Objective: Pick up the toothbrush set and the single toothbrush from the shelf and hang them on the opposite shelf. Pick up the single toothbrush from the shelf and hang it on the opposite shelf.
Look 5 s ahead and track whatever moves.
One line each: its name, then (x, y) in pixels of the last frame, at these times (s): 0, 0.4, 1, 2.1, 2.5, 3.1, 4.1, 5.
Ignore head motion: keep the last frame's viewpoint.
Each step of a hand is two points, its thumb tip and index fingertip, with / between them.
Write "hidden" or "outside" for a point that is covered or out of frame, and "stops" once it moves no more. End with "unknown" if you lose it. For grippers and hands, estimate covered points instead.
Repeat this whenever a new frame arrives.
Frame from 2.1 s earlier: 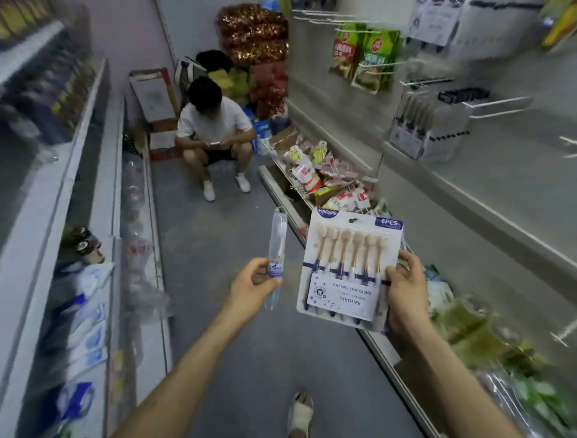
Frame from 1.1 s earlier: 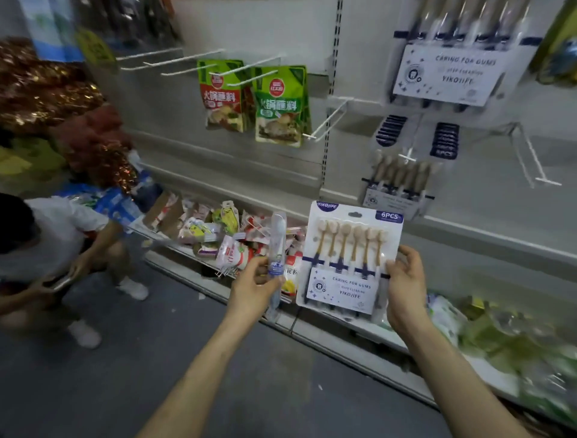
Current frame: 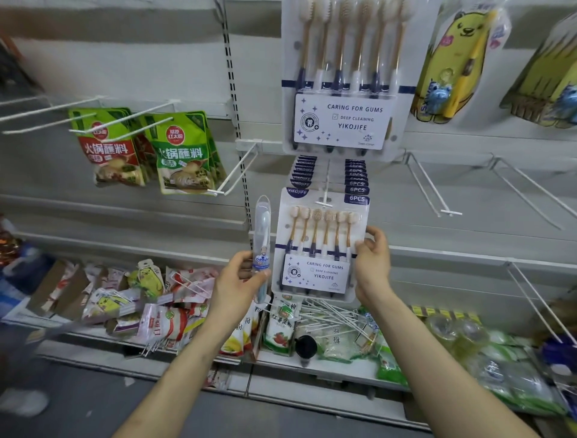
six-pack toothbrush set: (320, 246) (320, 228) (320, 228) hidden hidden hidden hidden hidden
single toothbrush in clear case: (261, 250) (260, 254) (442, 305) outside outside outside outside hidden
left hand: (268, 270)/(261, 255) (266, 276)/(262, 261) (438, 335)/(433, 310) outside outside outside outside unknown
right hand: (363, 245)/(361, 230) (363, 242)/(365, 239) (478, 287)/(476, 275) outside outside outside outside unknown

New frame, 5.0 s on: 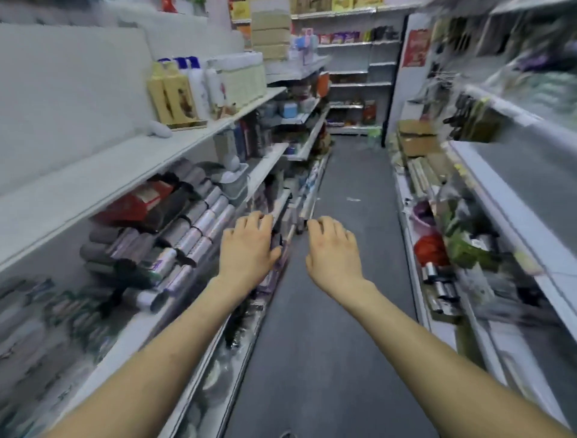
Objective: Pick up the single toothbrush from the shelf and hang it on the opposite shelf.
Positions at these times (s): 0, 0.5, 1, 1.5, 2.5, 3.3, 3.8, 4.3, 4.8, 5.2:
single toothbrush in clear case: hidden hidden outside outside outside outside (543, 245) (428, 204) (322, 218) (250, 277)
single toothbrush in clear case: hidden hidden outside outside outside outside outside (458, 228) (353, 234) (284, 270)
left hand: (278, 255)/(266, 231) (412, 238)/(410, 215) (536, 253)/(536, 237) outside outside outside (534, 253)/(538, 250) (424, 214)/(425, 209) (319, 231)/(319, 224) (254, 282)/(244, 273)
right hand: (316, 259)/(315, 236) (447, 257)/(471, 239) outside outside outside outside outside (467, 229)/(479, 223) (359, 225)/(358, 217) (276, 259)/(269, 248)

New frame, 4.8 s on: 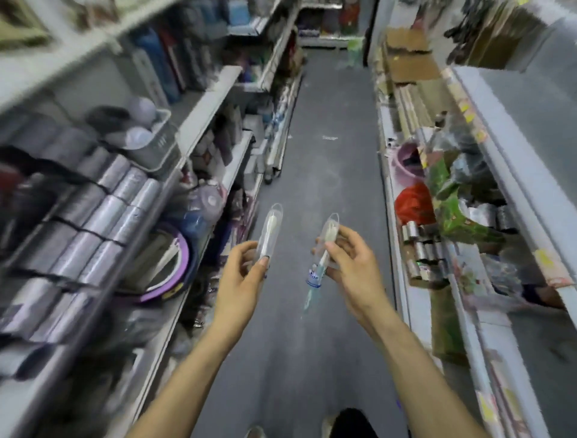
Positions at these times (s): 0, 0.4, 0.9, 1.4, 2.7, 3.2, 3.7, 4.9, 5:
single toothbrush in clear case: (267, 246) (107, 433) hidden hidden hidden hidden hidden hidden hidden
single toothbrush in clear case: (320, 264) (187, 387) hidden hidden hidden hidden hidden hidden hidden
left hand: (264, 261)/(263, 248) (122, 432)/(96, 419) unknown
right hand: (329, 246)/(328, 230) (175, 356)/(158, 342) unknown

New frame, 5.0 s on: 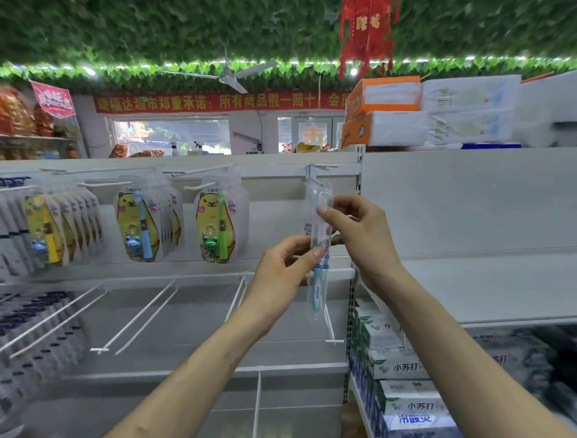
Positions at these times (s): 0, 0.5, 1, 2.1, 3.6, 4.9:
single toothbrush in clear case: (320, 252) (315, 228) stops
left hand: (318, 247)/(322, 239) (318, 223)/(312, 219) (316, 226)/(295, 207) (319, 236)/(311, 210) (196, 222)/(183, 197) (109, 182)/(128, 184)
right hand: (322, 207)/(325, 205) (315, 197)/(319, 197) (314, 203)/(325, 192) (310, 208)/(321, 198) (225, 209)/(239, 195) (134, 186)/(147, 175)

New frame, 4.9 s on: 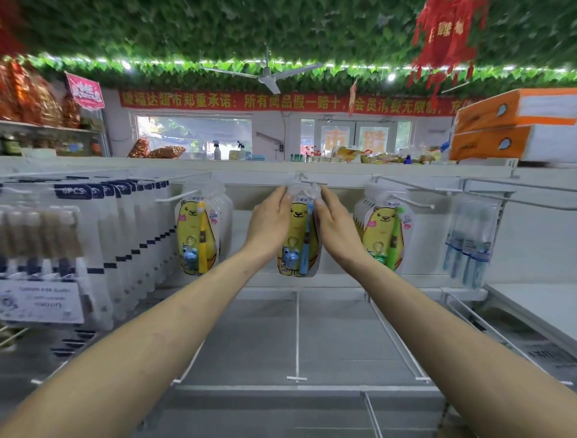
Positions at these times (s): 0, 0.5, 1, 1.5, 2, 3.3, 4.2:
left hand: (288, 190)/(296, 192) (289, 192)/(301, 206) (206, 221)/(207, 218) (181, 192)/(189, 187) (181, 186)/(196, 188) outside (33, 359)/(35, 339)
right hand: (317, 196)/(315, 184) (315, 189)/(312, 184) (259, 241)/(259, 221) (205, 190)/(216, 181) (205, 191)/(215, 185) (28, 206)/(97, 184) (102, 363)/(150, 340)

